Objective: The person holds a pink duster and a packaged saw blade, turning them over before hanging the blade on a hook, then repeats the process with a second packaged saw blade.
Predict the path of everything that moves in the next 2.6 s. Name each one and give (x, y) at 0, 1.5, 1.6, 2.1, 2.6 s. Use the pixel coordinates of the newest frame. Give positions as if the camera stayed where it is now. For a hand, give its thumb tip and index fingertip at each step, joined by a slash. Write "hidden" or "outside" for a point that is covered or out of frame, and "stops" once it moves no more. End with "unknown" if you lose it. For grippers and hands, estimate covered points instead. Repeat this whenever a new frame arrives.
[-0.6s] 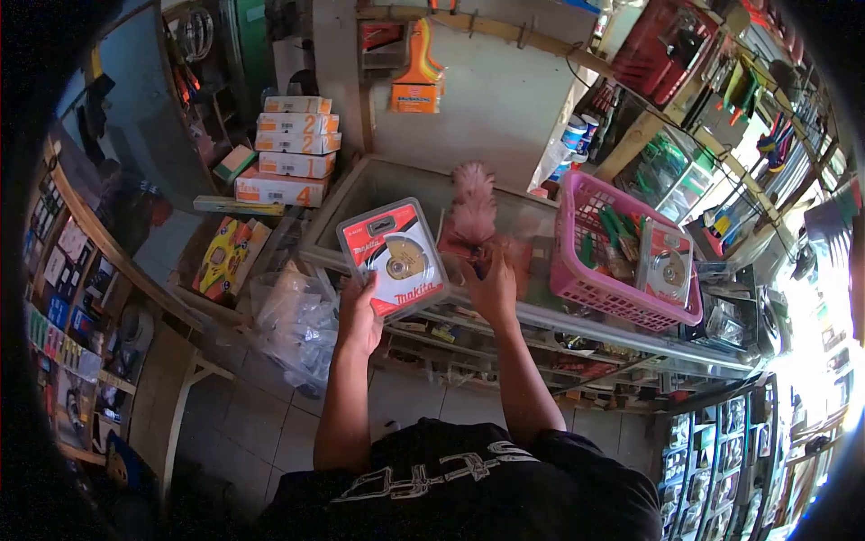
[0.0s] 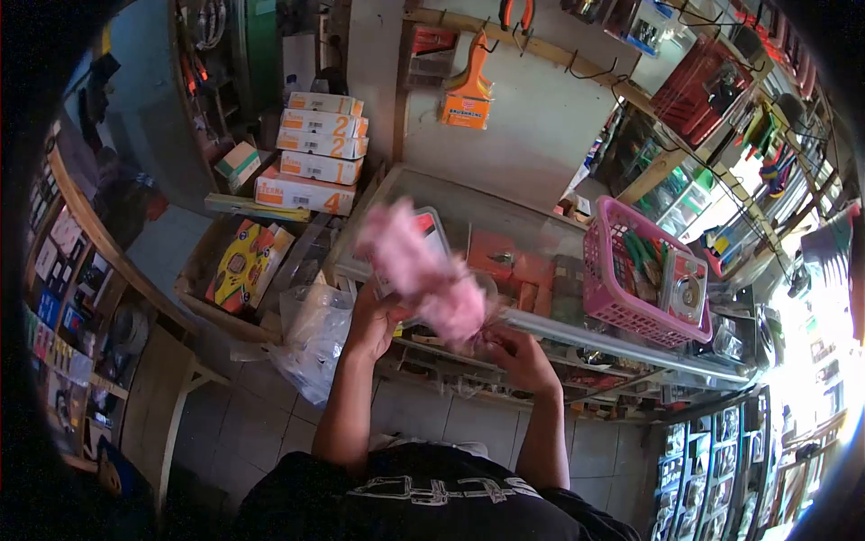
pink feather duster: (424, 275) (468, 255) (471, 253) (422, 249) (432, 242)
packaged Makita saw blade: (416, 254) (420, 268) (419, 268) (408, 228) (393, 257)
left hand: (403, 290)/(400, 264) (420, 286)/(419, 265) (417, 285)/(417, 265) (377, 247)/(389, 233) (374, 268)/(386, 249)
right hand: (493, 341)/(488, 330) (496, 344)/(498, 339) (491, 346)/(493, 339) (475, 332)/(476, 321) (481, 339)/(485, 326)

